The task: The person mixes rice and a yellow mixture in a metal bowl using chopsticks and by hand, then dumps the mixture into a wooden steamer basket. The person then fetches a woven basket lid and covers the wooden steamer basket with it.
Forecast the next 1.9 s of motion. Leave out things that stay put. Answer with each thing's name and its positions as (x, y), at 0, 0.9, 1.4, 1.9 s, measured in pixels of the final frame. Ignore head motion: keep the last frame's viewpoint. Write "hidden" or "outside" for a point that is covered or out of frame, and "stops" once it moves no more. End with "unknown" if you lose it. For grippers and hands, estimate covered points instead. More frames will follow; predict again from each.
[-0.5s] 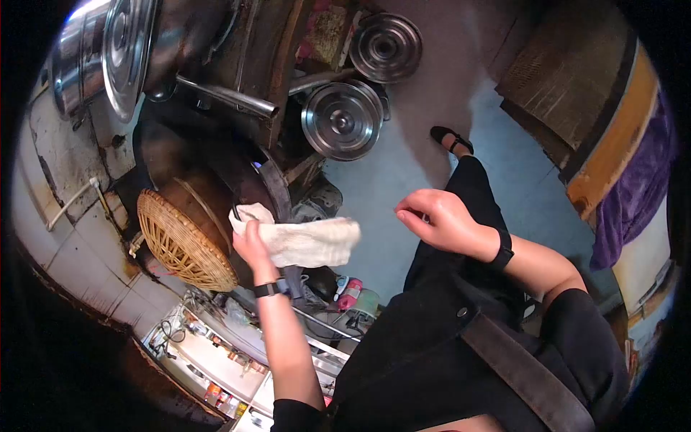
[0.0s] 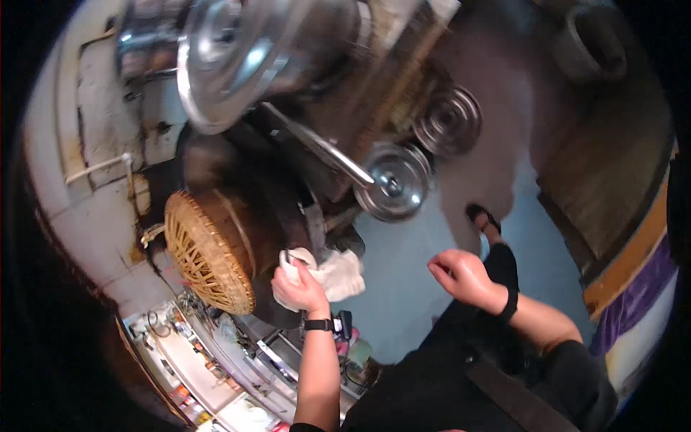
white cloth: (322, 276) (289, 304) (281, 300) (280, 299)

